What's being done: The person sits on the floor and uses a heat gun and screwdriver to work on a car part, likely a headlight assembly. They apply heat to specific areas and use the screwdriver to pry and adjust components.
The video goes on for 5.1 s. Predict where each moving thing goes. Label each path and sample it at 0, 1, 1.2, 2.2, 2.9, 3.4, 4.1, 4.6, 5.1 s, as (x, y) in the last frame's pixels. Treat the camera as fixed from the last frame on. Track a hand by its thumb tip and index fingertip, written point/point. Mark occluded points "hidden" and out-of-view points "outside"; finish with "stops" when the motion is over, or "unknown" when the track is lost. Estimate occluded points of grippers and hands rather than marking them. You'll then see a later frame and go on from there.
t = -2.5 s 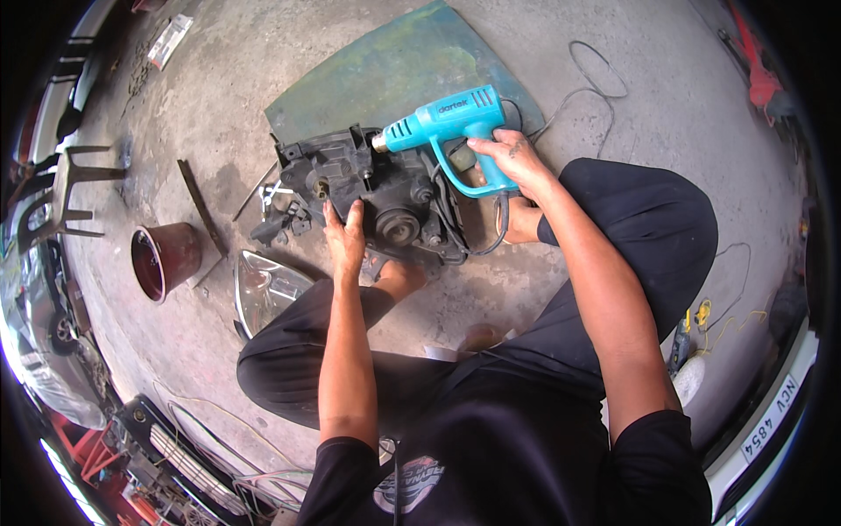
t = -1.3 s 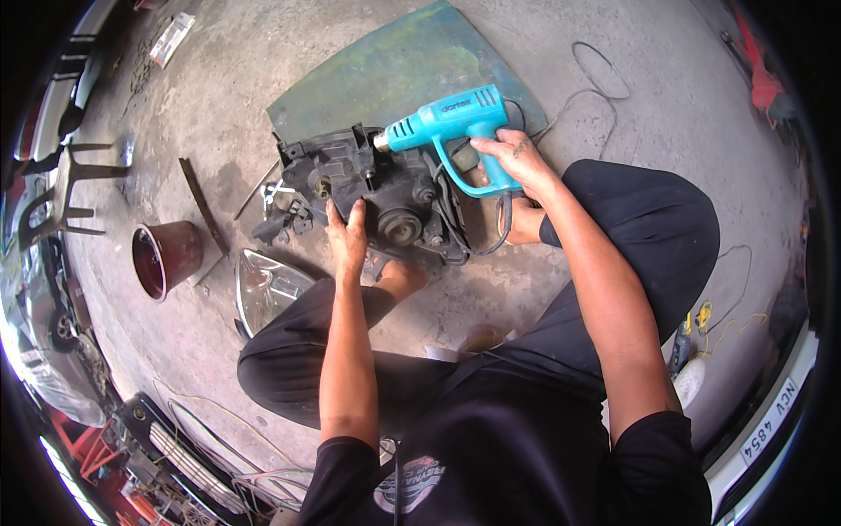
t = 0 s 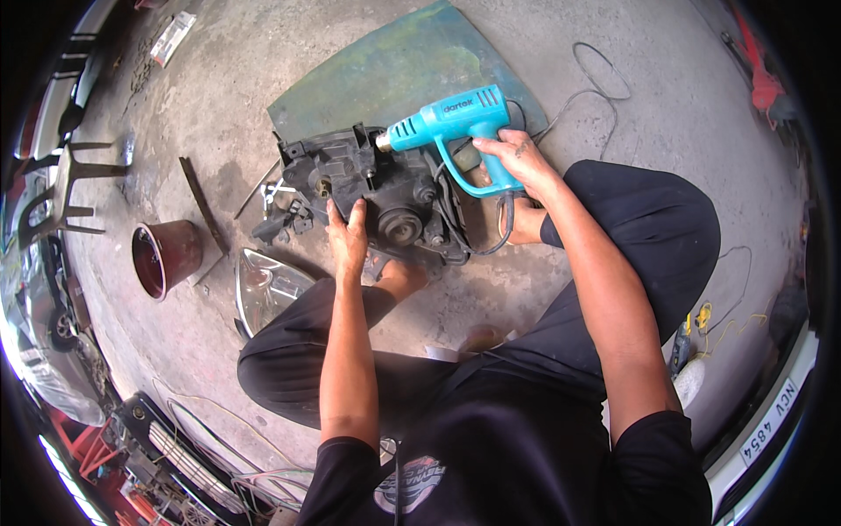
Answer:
turquoise heat gun: (456, 118) (461, 122) (454, 119) (459, 119) (458, 115) (479, 65) (447, 54) (453, 41) (450, 65)
ratchet wrench with yellow band: (267, 200) (267, 200) (267, 200) (267, 200) (267, 200) (267, 200) (266, 205) (242, 201) (161, 220)
steel socket extension bar: (285, 188) (285, 188) (285, 188) (285, 188) (285, 188) (285, 188) (273, 191) (266, 192) (206, 181)
left hand: (360, 201)/(336, 200) (362, 204)/(335, 203) (361, 203)/(334, 202) (364, 206)/(332, 205) (358, 200)/(335, 198) (273, 198)/(266, 201) (267, 200)/(264, 202) (248, 193)/(246, 194) (168, 214)/(163, 210)
right hand: (476, 142)/(480, 150) (480, 144)/(485, 150) (477, 141)/(484, 147) (481, 141)/(487, 145) (482, 135)/(488, 140) (514, 81)/(496, 95) (480, 75)/(466, 75) (482, 68)/(487, 65) (481, 85)/(474, 80)

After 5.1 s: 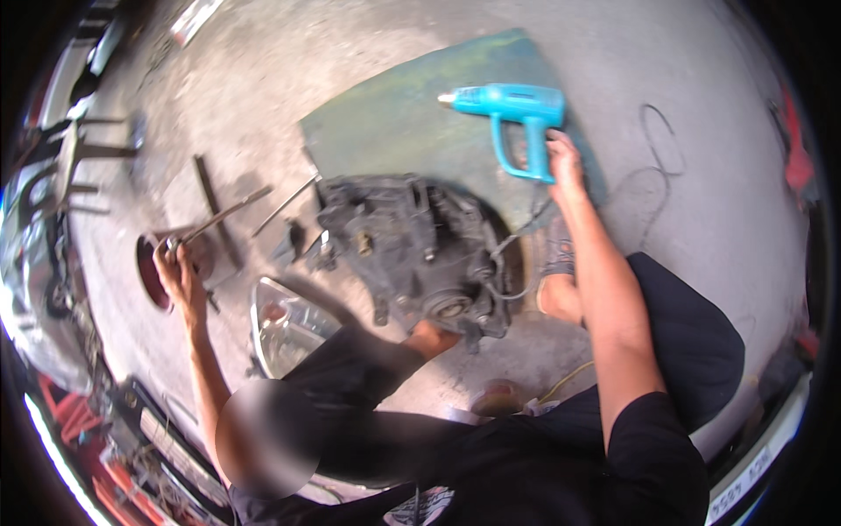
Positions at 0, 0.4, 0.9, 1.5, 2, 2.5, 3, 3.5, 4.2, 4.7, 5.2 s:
ratchet wrench with yellow band: (172, 256) (247, 272) (224, 323) (455, 295) (485, 211) (476, 208) (475, 208) (473, 206) stops
steel socket extension bar: (226, 213) (347, 229) (499, 171) (468, 154) stops
left hand: (180, 247)/(173, 239) (253, 245)/(249, 211) (199, 313)/(229, 270) (483, 362)/(522, 342) (321, 178)/(324, 184) (310, 177)/(324, 185) (317, 181)/(326, 183) stops
right hand: (549, 141)/(541, 130) (424, 196)/(414, 148) (493, 178)/(490, 164) (449, 280)/(431, 277) (474, 210)/(480, 210) (465, 209)/(473, 210) (466, 210)/(469, 212) (463, 209)/(465, 210) stops

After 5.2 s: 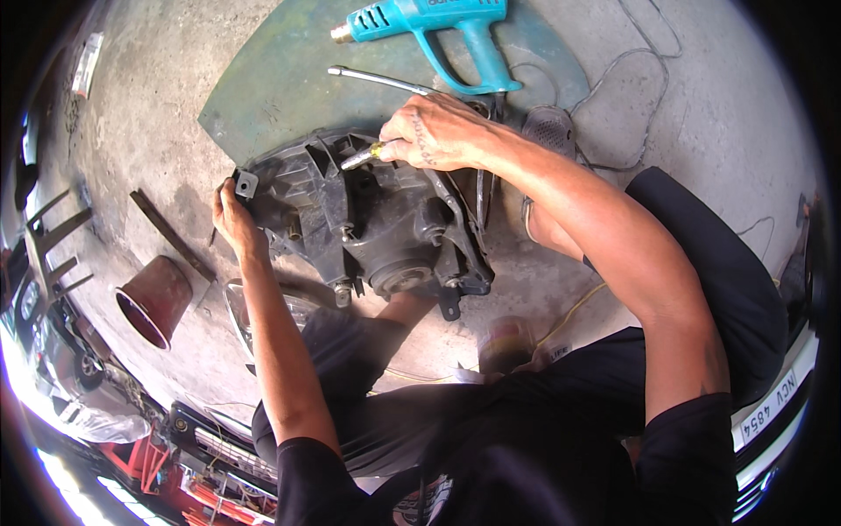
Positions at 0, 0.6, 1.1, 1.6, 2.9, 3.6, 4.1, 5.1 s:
black headlight assembly: (361, 218) (359, 219) (356, 217) (358, 222) (360, 222) (363, 221) (360, 215) (287, 212)
ratchet wrench with yellow band: (396, 143) (398, 145) (401, 144) (395, 147) (396, 149) (397, 142) (427, 130) (337, 155)
small black mounting bracket: (246, 185) (250, 182) (245, 178) (277, 98) (278, 105) stops
left hand: (229, 181)/(238, 177) (231, 181)/(239, 174) (217, 178)/(227, 171) (232, 137)/(230, 127) (259, 170)/(256, 162) (259, 177)/(252, 163) (241, 180)/(230, 186) (190, 197)/(197, 183)
right hand: (387, 155)/(395, 149) (389, 153)/(395, 148) (392, 152)/(398, 146) (387, 158)/(393, 151) (390, 161)/(394, 151) (391, 155)/(400, 144) (404, 133)/(419, 132) (317, 194)/(344, 147)

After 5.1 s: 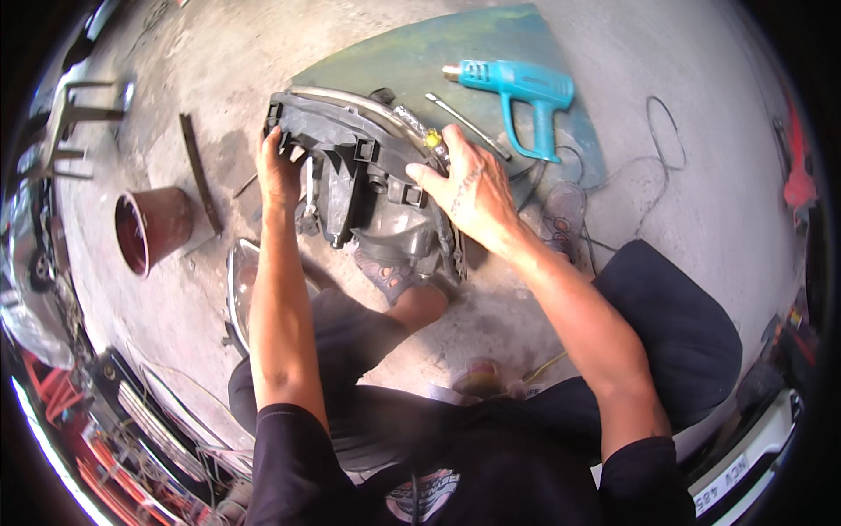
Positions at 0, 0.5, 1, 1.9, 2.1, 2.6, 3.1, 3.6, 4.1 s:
black headlight assembly: (372, 178) (350, 187) (344, 190) (339, 190) (341, 191) (344, 192) (349, 193) (360, 194) (361, 199)
ratchet wrench with yellow band: (442, 150) (422, 157) (424, 178) (419, 183) (420, 183) (425, 179) (414, 184) (414, 179) (418, 212)
left hand: (272, 131)/(280, 125) (292, 175)/(279, 159) (343, 195)/(305, 165) (309, 181)/(325, 184) (310, 180)/(327, 185) (312, 173)/(329, 178) (311, 182)/(320, 181) (306, 177)/(320, 176) (307, 168)/(324, 170)
right hand: (416, 169)/(445, 148) (392, 178)/(412, 131) (396, 192)/(411, 146) (401, 204)/(397, 156) (402, 203)/(398, 155) (407, 200)/(403, 152) (398, 206)/(393, 159) (409, 194)/(398, 158) (412, 217)/(394, 208)

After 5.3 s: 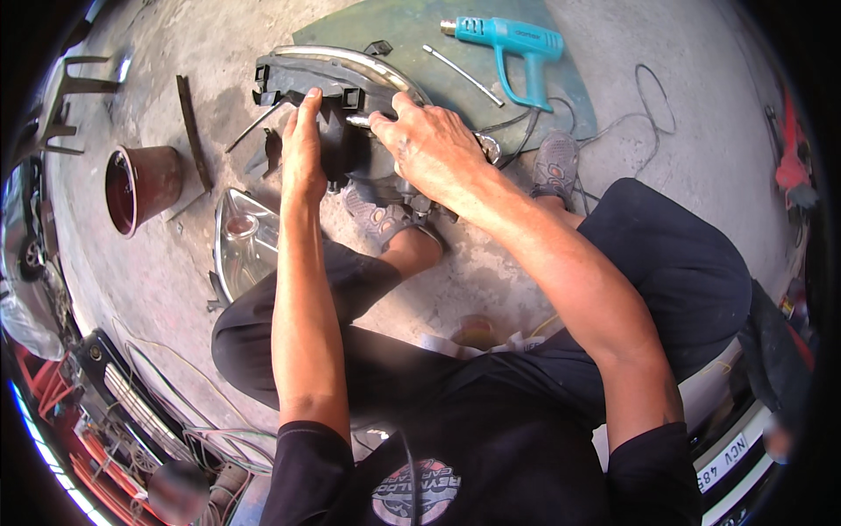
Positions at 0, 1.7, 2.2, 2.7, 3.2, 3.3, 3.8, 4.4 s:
ratchet wrench with yellow band: (410, 130) (396, 66) (403, 69) (396, 75) (388, 85) (389, 86) (393, 84) (396, 85)
left hand: (312, 94)/(324, 103) (341, 98)/(327, 114) (330, 98)/(336, 115) (324, 110)/(324, 123) (321, 112)/(319, 121) (322, 111)/(316, 121) (321, 110)/(322, 119) (302, 112)/(317, 114)
right hand: (380, 132)/(388, 132) (376, 91)/(377, 89) (388, 86)/(376, 74) (377, 91)/(381, 71) (376, 100)/(380, 82) stops

